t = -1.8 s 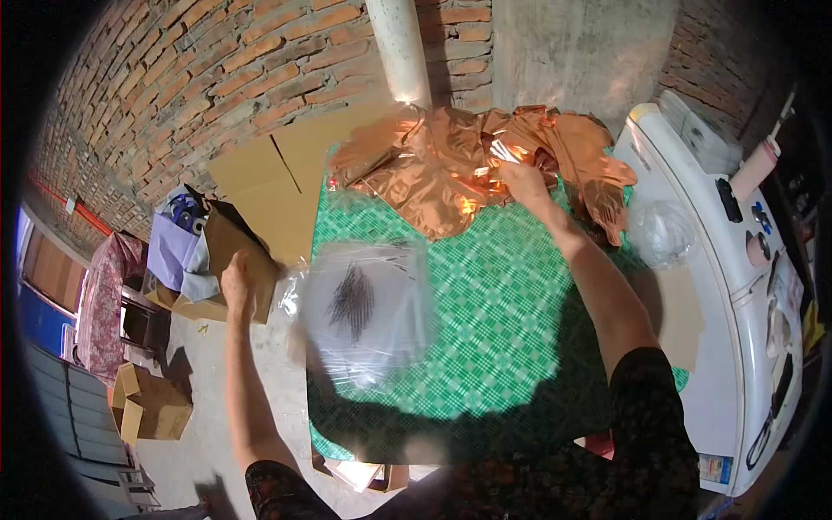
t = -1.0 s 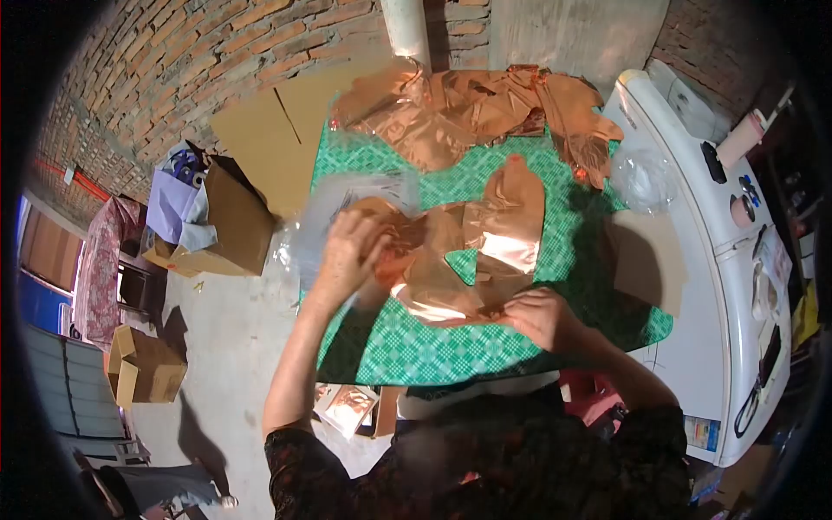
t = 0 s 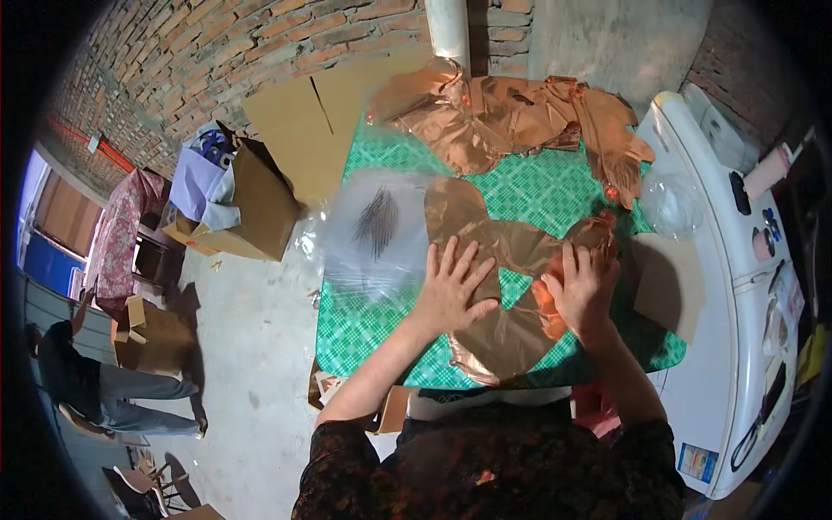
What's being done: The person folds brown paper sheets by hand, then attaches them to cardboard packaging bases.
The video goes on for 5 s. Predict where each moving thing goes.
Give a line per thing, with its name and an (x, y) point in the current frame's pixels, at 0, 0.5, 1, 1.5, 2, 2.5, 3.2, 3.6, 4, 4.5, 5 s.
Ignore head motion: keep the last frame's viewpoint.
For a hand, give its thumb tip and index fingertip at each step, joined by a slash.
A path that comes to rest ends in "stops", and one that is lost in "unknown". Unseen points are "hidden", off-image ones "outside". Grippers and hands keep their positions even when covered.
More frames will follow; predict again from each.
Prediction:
copper foil letter A balloon: (514, 250) (502, 249) (497, 241) stops
copper foil balloon sheet: (452, 126) (452, 126) (442, 120) (440, 120) (440, 117) (437, 115) (435, 116) (436, 116) (435, 113) stops
left hand: (495, 304)/(490, 259) (478, 259)/(471, 213) (462, 173)/(458, 152) (460, 166)/(458, 158) (454, 162)/(455, 153) (454, 159)/(453, 152) (449, 158)/(451, 154) (449, 160)/(449, 154) (449, 162)/(448, 159) (459, 163)/(450, 146) (438, 152)/(444, 150)
right hand: (548, 278)/(569, 242) (479, 170)/(473, 154) (482, 164)/(481, 158) (477, 161)/(478, 152) (473, 154)/(476, 148) (465, 141)/(472, 140) (467, 162)/(464, 149) (474, 171)/(477, 167) (466, 160)/(475, 158) (462, 153)/(473, 155) (463, 178)/(458, 170)

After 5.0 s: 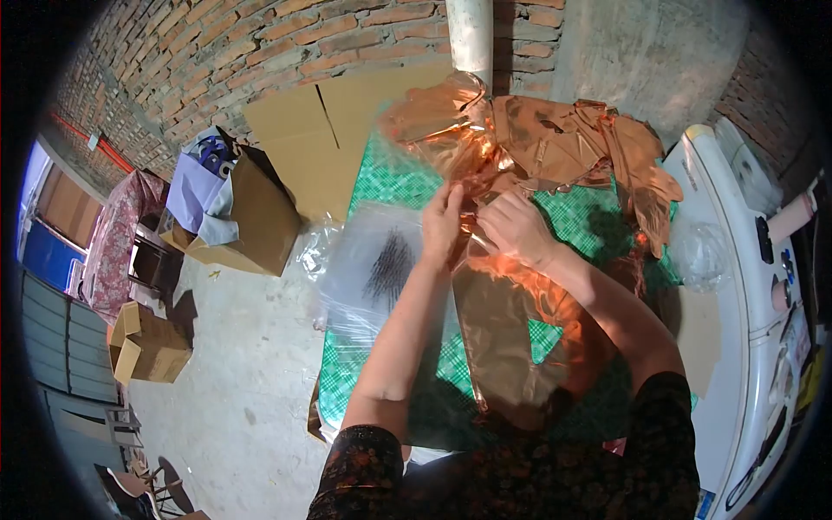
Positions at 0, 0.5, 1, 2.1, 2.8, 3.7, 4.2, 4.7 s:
copper foil balloon sheet: (455, 136) (442, 137) (433, 124) (233, 160) (346, 95) (570, 305) (550, 347) (548, 342)
left hand: (460, 188)/(466, 184) (425, 178)/(431, 174) (436, 149)/(445, 139) (157, 214)/(159, 167) (220, 124)/(248, 100) (498, 389)/(505, 365) (466, 418)/(468, 402) (474, 433)/(478, 412)
right hand: (489, 223)/(483, 214) (475, 177)/(482, 179) (460, 185)/(462, 168) (443, 103)/(457, 101) (452, 111)/(454, 118) (639, 226)/(627, 201) (611, 276)/(601, 260) (616, 279)/(610, 252)

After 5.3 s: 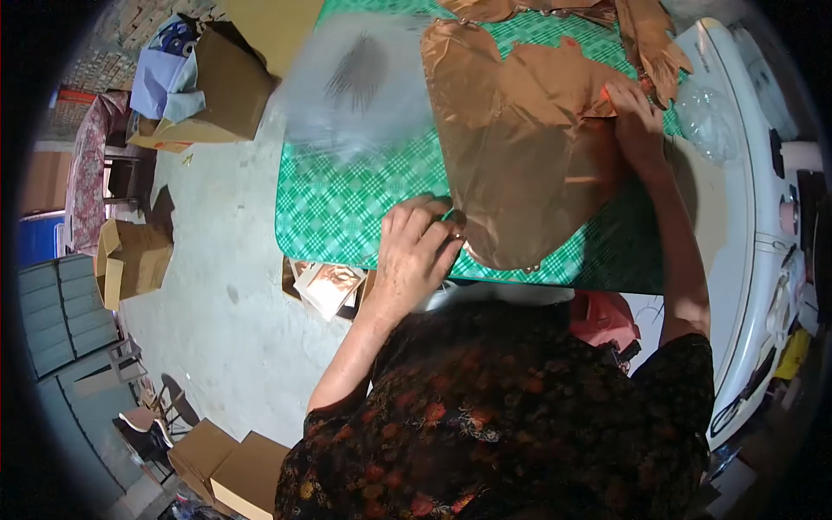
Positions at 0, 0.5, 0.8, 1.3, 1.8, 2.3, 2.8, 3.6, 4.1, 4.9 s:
copper foil letter A balloon: (465, 101) (465, 101) (468, 86) (466, 90) (455, 93) (454, 96) (452, 86) stops
copper foil balloon sheet: (537, 146) (574, 129) (581, 130) (581, 131) (577, 131) (562, 138) (576, 128) (518, 193) (602, 168) (631, 90)
left hand: (458, 242)/(454, 227) (485, 221)/(490, 181) (526, 211)/(531, 166) (524, 218)/(526, 173) (528, 220)/(525, 168) unknown
right hand: (619, 106)/(610, 86) (615, 115)/(608, 85) (615, 118)/(612, 84) (621, 125)/(615, 91) (613, 124)/(605, 94) (620, 123)/(613, 88) (565, 100)/(568, 72) (517, 110)/(501, 75) (508, 115)/(503, 76) (632, 59)/(631, 62)

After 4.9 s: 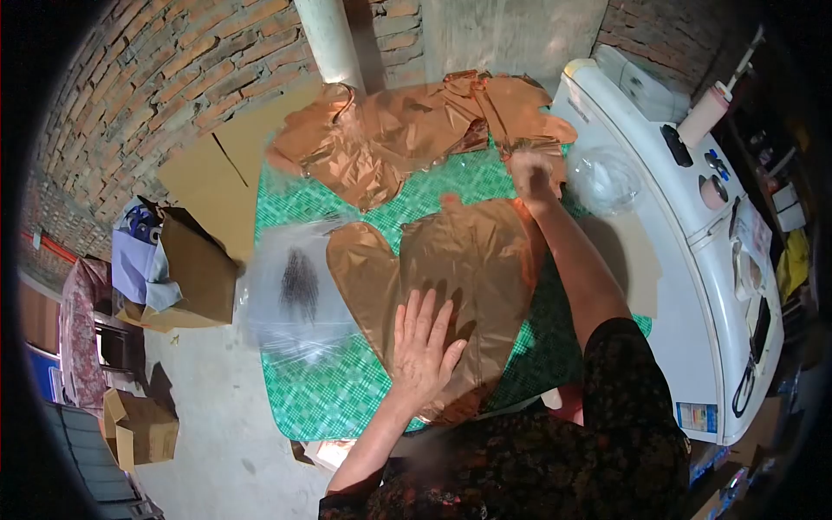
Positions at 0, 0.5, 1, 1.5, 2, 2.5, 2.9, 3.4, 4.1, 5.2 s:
copper foil balloon sheet: (526, 123) (512, 134) (469, 347) (432, 439) (426, 370) (452, 323) (437, 322) (430, 319) (450, 305) (460, 300)
left hand: (461, 342)/(446, 302) (440, 321)/(430, 292) (448, 323)/(455, 300) (433, 421)/(463, 399) (384, 403)/(384, 367) (432, 416)/(435, 426) (428, 419)/(427, 438) (420, 415)/(417, 429) (465, 356)/(449, 311) (462, 356)/(449, 314)
right hand: (517, 161)/(517, 164) (518, 132)/(520, 131) (462, 301)/(461, 287) (478, 410)/(456, 388) (491, 289)/(485, 276) (431, 222)/(441, 210) (414, 220)/(424, 219) (414, 221)/(420, 216) (413, 220)/(418, 214) (463, 211)/(463, 179)

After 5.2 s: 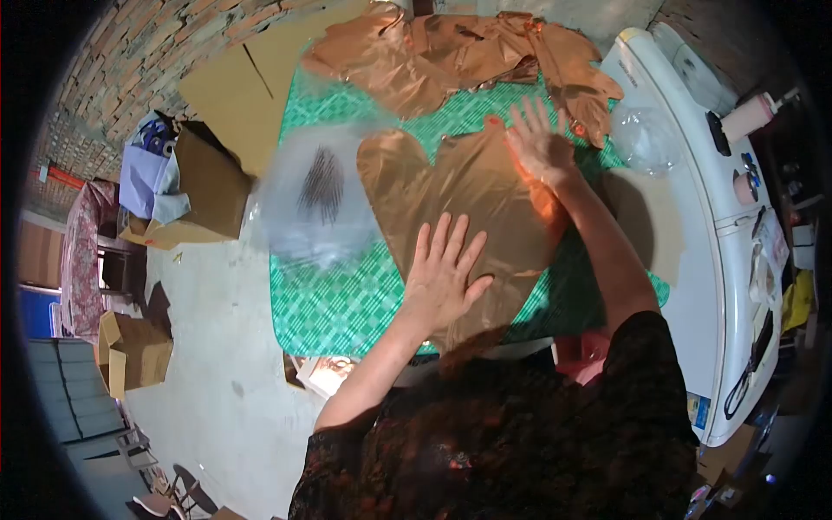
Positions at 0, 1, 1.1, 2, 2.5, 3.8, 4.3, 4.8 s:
copper foil balloon sheet: (491, 224) (486, 260) (489, 249) (499, 235) stops
left hand: (488, 279)/(481, 232) (469, 219)/(461, 178) (502, 201)/(490, 161) (509, 194)/(495, 155) (509, 195)/(495, 153) (497, 189)/(484, 157) (497, 191)/(482, 161) (494, 174)/(480, 135)
right hand: (506, 136)/(510, 106) (483, 206)/(473, 173) (485, 212)/(474, 177) (543, 157)/(555, 130) (536, 134)/(547, 134) (515, 176)/(511, 147) (504, 182)/(505, 149) (508, 182)/(506, 149)

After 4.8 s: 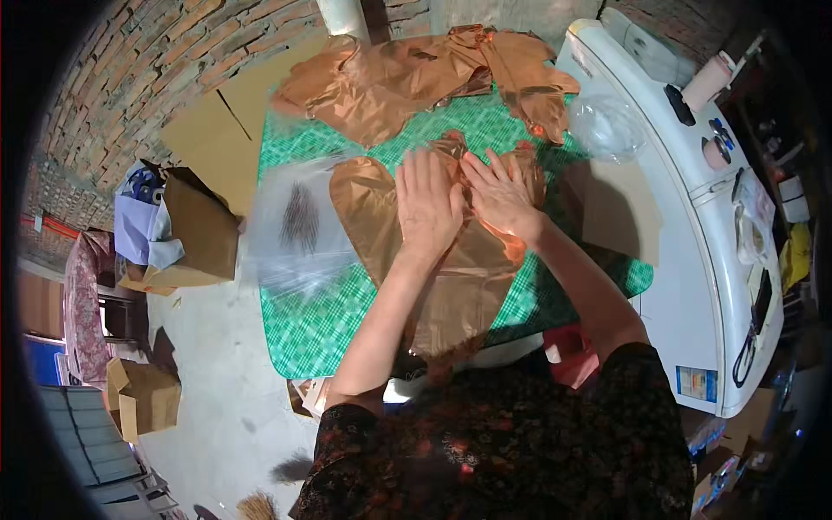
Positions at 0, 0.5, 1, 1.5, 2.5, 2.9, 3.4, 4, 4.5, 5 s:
left hand: (454, 186)/(434, 152) (464, 200)/(452, 167) (465, 203)/(453, 171) (464, 203)/(452, 171) (461, 209)/(464, 178) (475, 209)/(464, 178) (469, 214)/(463, 177) (467, 220)/(462, 177) (467, 212)/(463, 183) (463, 211)/(462, 176)
right hand: (472, 192)/(466, 161) (469, 192)/(465, 161) (466, 166)/(461, 146) (501, 146)/(503, 135) (446, 146)/(448, 145) (505, 218)/(500, 190) (486, 245)/(481, 211) (483, 224)/(482, 190) (473, 228)/(473, 193) (469, 217)/(474, 180)

